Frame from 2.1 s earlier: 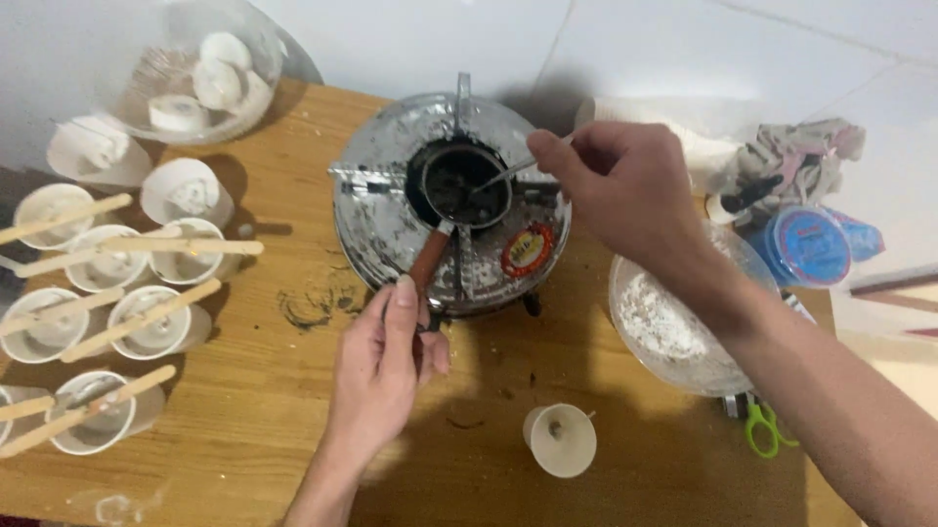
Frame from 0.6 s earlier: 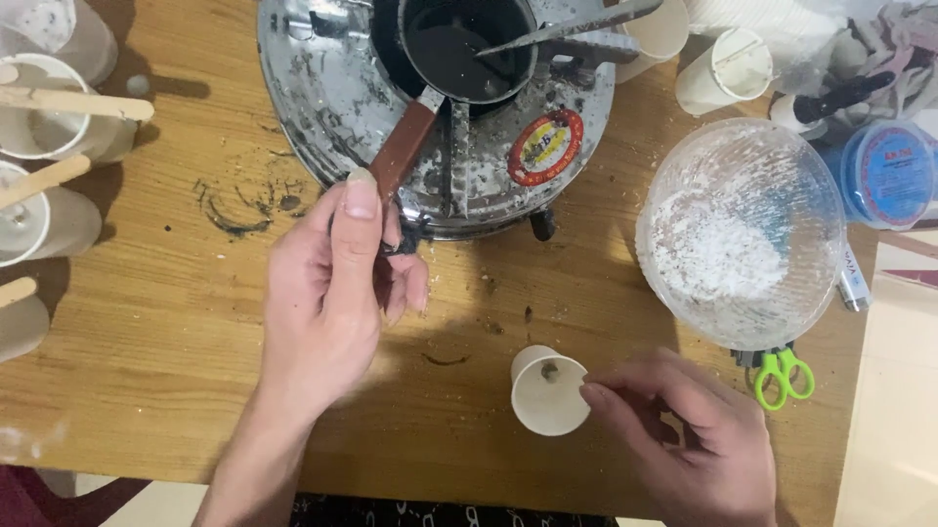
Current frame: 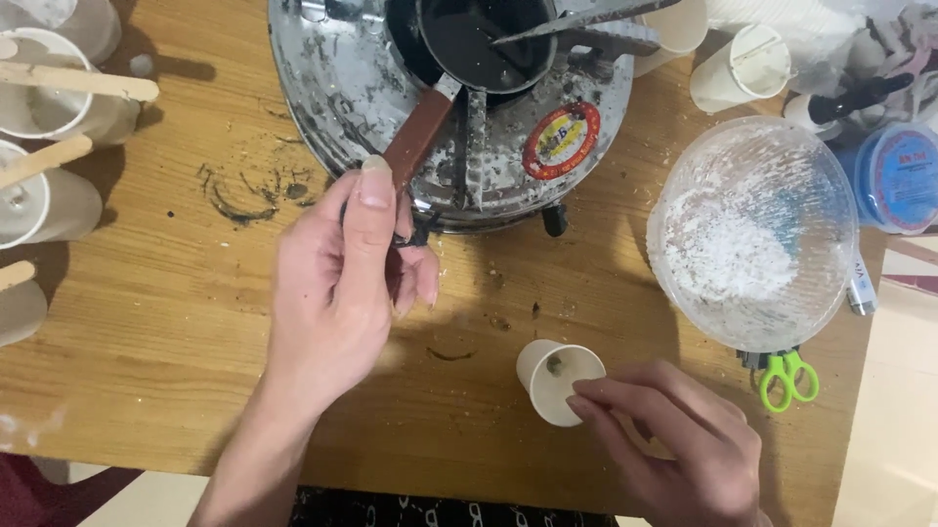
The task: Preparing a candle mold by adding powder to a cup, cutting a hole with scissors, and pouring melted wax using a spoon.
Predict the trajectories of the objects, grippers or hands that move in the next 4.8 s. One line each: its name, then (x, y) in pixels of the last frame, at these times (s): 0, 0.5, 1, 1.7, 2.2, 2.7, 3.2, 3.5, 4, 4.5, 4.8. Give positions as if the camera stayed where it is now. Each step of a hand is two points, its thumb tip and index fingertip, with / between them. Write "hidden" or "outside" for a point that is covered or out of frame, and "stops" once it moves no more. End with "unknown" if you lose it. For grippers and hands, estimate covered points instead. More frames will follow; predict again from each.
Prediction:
small saucepan with brown handle: (481, 44) (479, 46) (478, 49) (486, 32) (500, 16) (501, 18) (498, 17) (494, 22) (488, 26) outside outside
left hand: (378, 184)/(406, 245) (377, 184)/(407, 244) (380, 183)/(412, 243) (380, 177)/(402, 242) (381, 181)/(409, 239) (379, 178)/(415, 239) (375, 185)/(415, 242) (369, 178)/(405, 240) (368, 185)/(406, 242) (352, 147)/(403, 219) (362, 123)/(408, 204)
right hand: (577, 394)/(583, 393) (596, 393)/(568, 401) (611, 381)/(571, 398) (534, 427)/(598, 339) (542, 410)/(585, 318) (548, 433)/(613, 325) (557, 451)/(625, 325) outside (932, 390)/(924, 403) (855, 328)/(874, 325) (574, 251)/(720, 17)

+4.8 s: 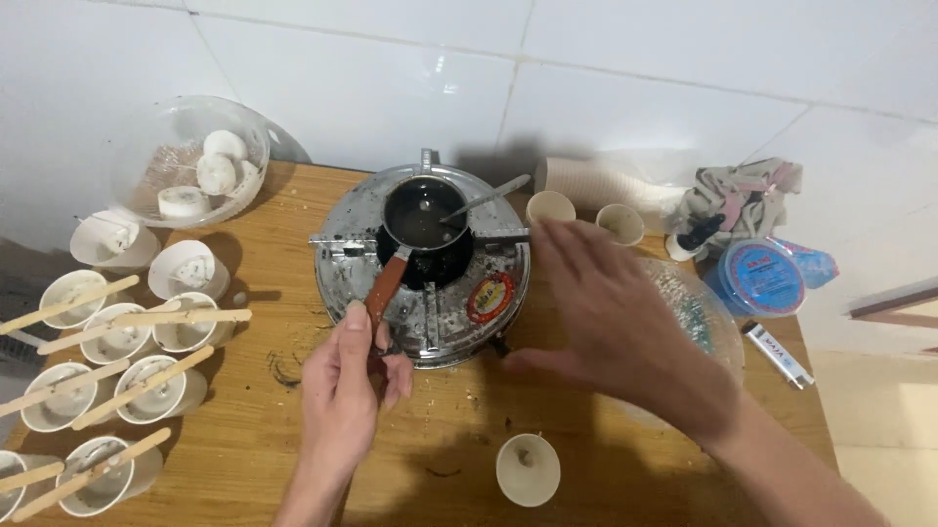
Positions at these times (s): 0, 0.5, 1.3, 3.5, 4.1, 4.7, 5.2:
small saucepan with brown handle: (424, 221) (417, 220) (421, 246) stops
green-handled scissors: (748, 454) (748, 454) (748, 454) hidden (588, 495) (578, 474) (576, 480)
left hand: (357, 317)/(390, 355) (351, 320)/(388, 353) (401, 343)/(437, 392) (546, 475)/(522, 410) (544, 461)/(513, 423) (539, 457)/(509, 420) (535, 459)/(508, 419)
right hand: (503, 368)/(537, 231) (510, 346)/(514, 224) (587, 375)/(635, 217) unknown

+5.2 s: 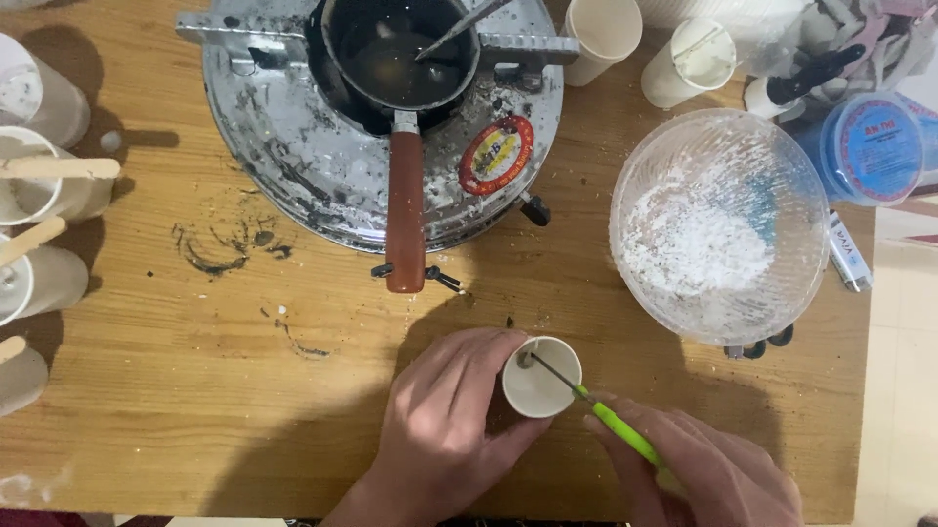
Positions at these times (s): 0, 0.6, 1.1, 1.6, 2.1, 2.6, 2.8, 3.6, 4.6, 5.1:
green-handled scissors: (602, 413) (606, 415) (604, 416) (603, 415) (594, 418) (596, 415) (601, 430) (609, 426) (609, 432) (608, 418)
left hand: (556, 392)/(521, 338) (560, 395)/(522, 336) (576, 398)/(546, 340) (577, 412)/(551, 366) (567, 385)/(557, 376) (572, 381)/(558, 379) (565, 380)/(553, 384) (556, 376)/(546, 390) (556, 359)/(556, 351) (545, 359)/(546, 359)
right hand: (600, 408)/(615, 396) (608, 417)/(617, 401) (616, 420)/(611, 401) (612, 417)/(613, 401) (632, 431)/(603, 416) (620, 417)/(601, 408) (620, 443)/(606, 399) (619, 428)/(612, 392) (605, 438)/(636, 407) (605, 405)/(633, 396)

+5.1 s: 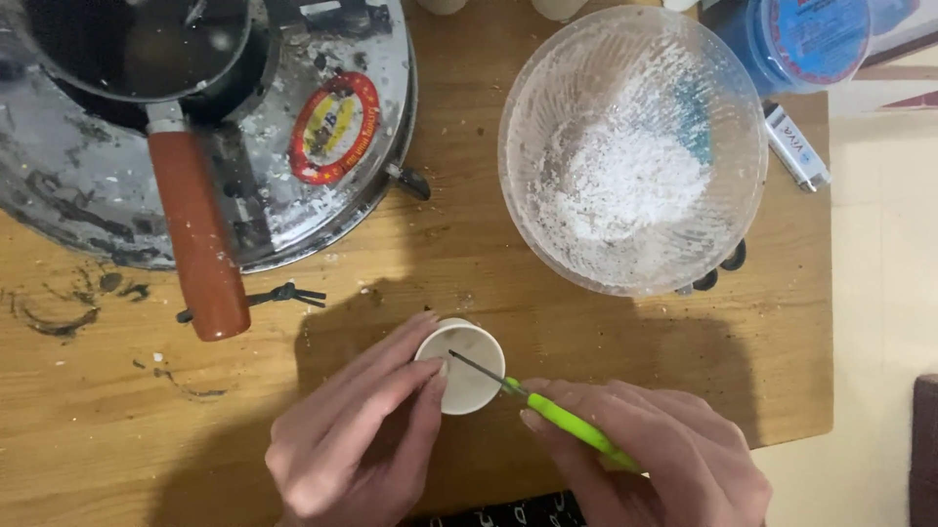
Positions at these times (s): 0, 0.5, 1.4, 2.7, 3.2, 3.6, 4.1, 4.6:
green-handled scissors: (538, 403) (530, 424) (536, 426) (543, 411) (532, 402) (528, 395) (531, 396) (580, 396)
left hand: (441, 363)/(441, 363) (447, 344)/(452, 342) (462, 335)/(468, 336) (446, 360)/(452, 345) (441, 368)/(444, 363) (438, 376)/(441, 383) (432, 383)/(438, 389) (460, 402)/(460, 385)
right hand: (522, 397)/(548, 384) (542, 449)/(536, 428) (555, 454)/(550, 430) (539, 426)/(560, 398) (522, 417)/(546, 390) (522, 408)/(544, 387) (522, 408)/(551, 387) (562, 400)/(599, 379)

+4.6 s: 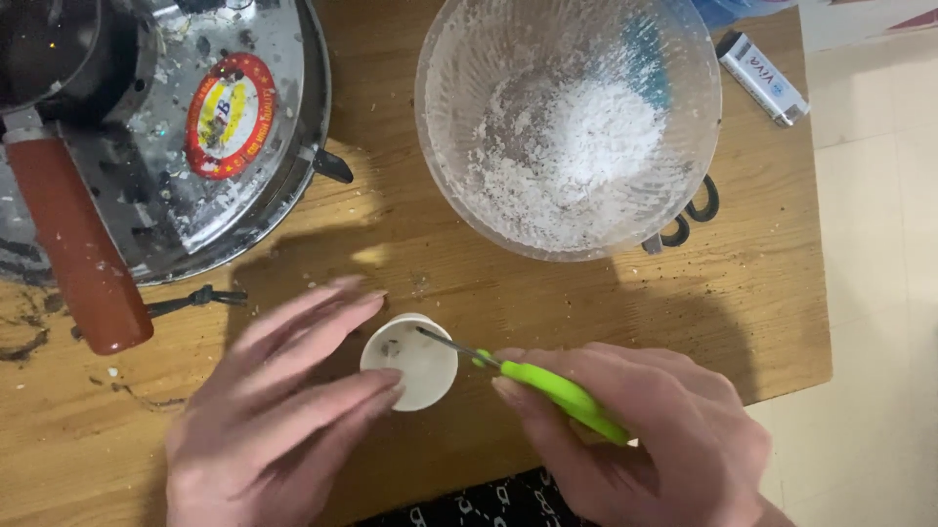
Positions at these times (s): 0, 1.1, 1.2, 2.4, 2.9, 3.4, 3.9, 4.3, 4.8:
green-handled scissors: (513, 372) (507, 368) (501, 363) (482, 359) (478, 359) (485, 369) (482, 390) (478, 402) (478, 407)
candle wick with metal tab: (391, 348) (399, 323) (400, 323) hidden hidden (404, 348) (402, 351) (399, 356) (397, 357)
left hand: (396, 390)/(394, 372) (408, 364)/(382, 319) (408, 368)/(384, 320) (407, 380)/(388, 318) (406, 385)/(394, 324) (404, 380)/(395, 321) (403, 378)/(389, 320) (395, 381)/(398, 358) (387, 389)/(400, 377)
right hand: (497, 378)/(529, 353) (508, 369)/(509, 349) (499, 363)/(497, 346) (477, 349)/(486, 339) (484, 348)/(479, 356) (487, 362)/(473, 364) (488, 430)/(476, 395) (468, 412)/(495, 395) (461, 420)/(504, 429)

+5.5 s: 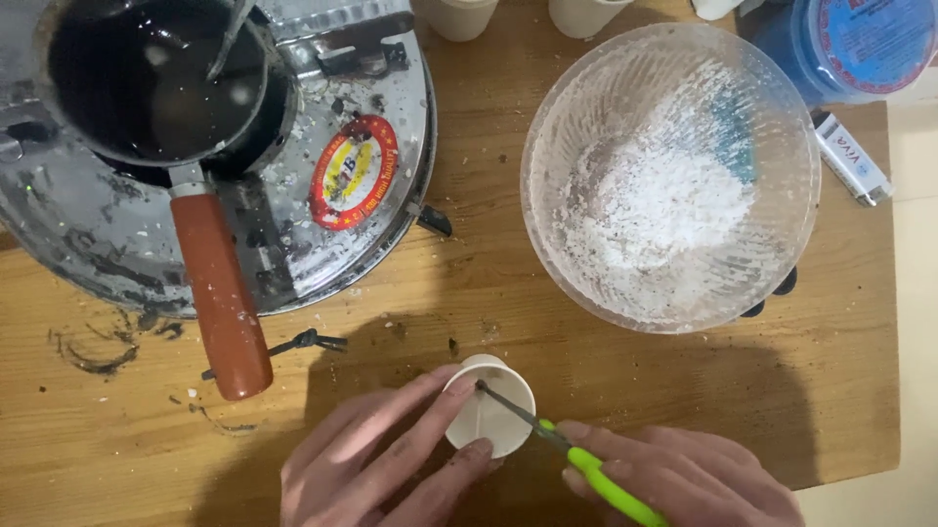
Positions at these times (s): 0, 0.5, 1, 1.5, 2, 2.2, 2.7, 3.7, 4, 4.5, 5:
green-handled scissors: (577, 457) (581, 455) (604, 450) (712, 463) (805, 439) (844, 434) outside (876, 301) (876, 301) (876, 301) hidden
left hand: (475, 442)/(489, 440) (483, 415)/(465, 365) (488, 413)/(480, 395) (496, 406)/(500, 399) (500, 411)/(483, 380) (506, 428)/(478, 385) (513, 405)/(505, 387) (471, 381)/(479, 322) (470, 365)/(484, 315) (489, 351)/(494, 320) (418, 455)/(453, 390)
right hand: (579, 485)/(564, 427) (577, 471)/(573, 428) (618, 483)/(582, 437) (803, 454)/(757, 400) (828, 431)/(802, 455) (878, 424)/(900, 434) outside outside outside outside outside

